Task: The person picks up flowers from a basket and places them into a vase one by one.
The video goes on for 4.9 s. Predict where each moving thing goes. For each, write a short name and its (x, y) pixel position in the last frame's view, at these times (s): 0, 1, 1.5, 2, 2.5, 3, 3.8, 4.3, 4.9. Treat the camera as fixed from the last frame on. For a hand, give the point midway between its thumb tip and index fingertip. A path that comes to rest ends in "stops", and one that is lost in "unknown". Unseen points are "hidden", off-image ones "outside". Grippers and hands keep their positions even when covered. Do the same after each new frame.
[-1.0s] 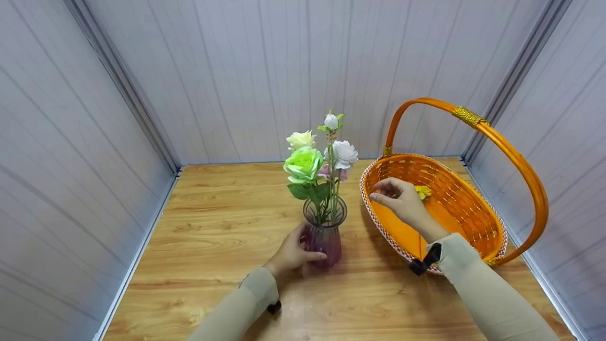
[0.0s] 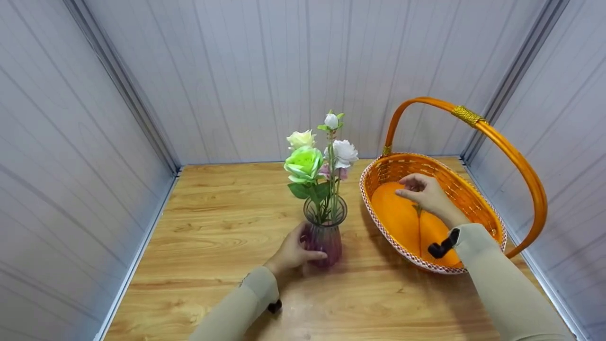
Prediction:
yellow carnation: (418, 207) (418, 207) (418, 207) (418, 207) (414, 192) (392, 189) (388, 185) (389, 175) (380, 160)
right hand: (395, 186) (408, 198) (410, 207) (409, 217) (407, 220) (403, 215) (408, 201) (408, 194) (402, 183)

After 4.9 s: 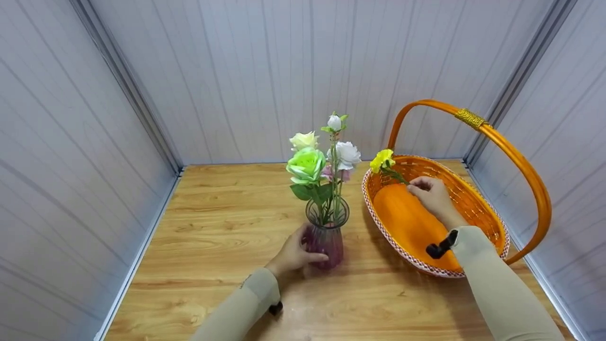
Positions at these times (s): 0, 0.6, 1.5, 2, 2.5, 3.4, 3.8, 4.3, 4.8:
yellow carnation: (383, 162) (376, 151) (398, 135) (409, 133) (412, 128) (378, 152) (357, 167) (337, 195) (327, 215)
right hand: (404, 185) (396, 179) (390, 175) (388, 172) (383, 166) (355, 191) (343, 202) (333, 214) (344, 208)

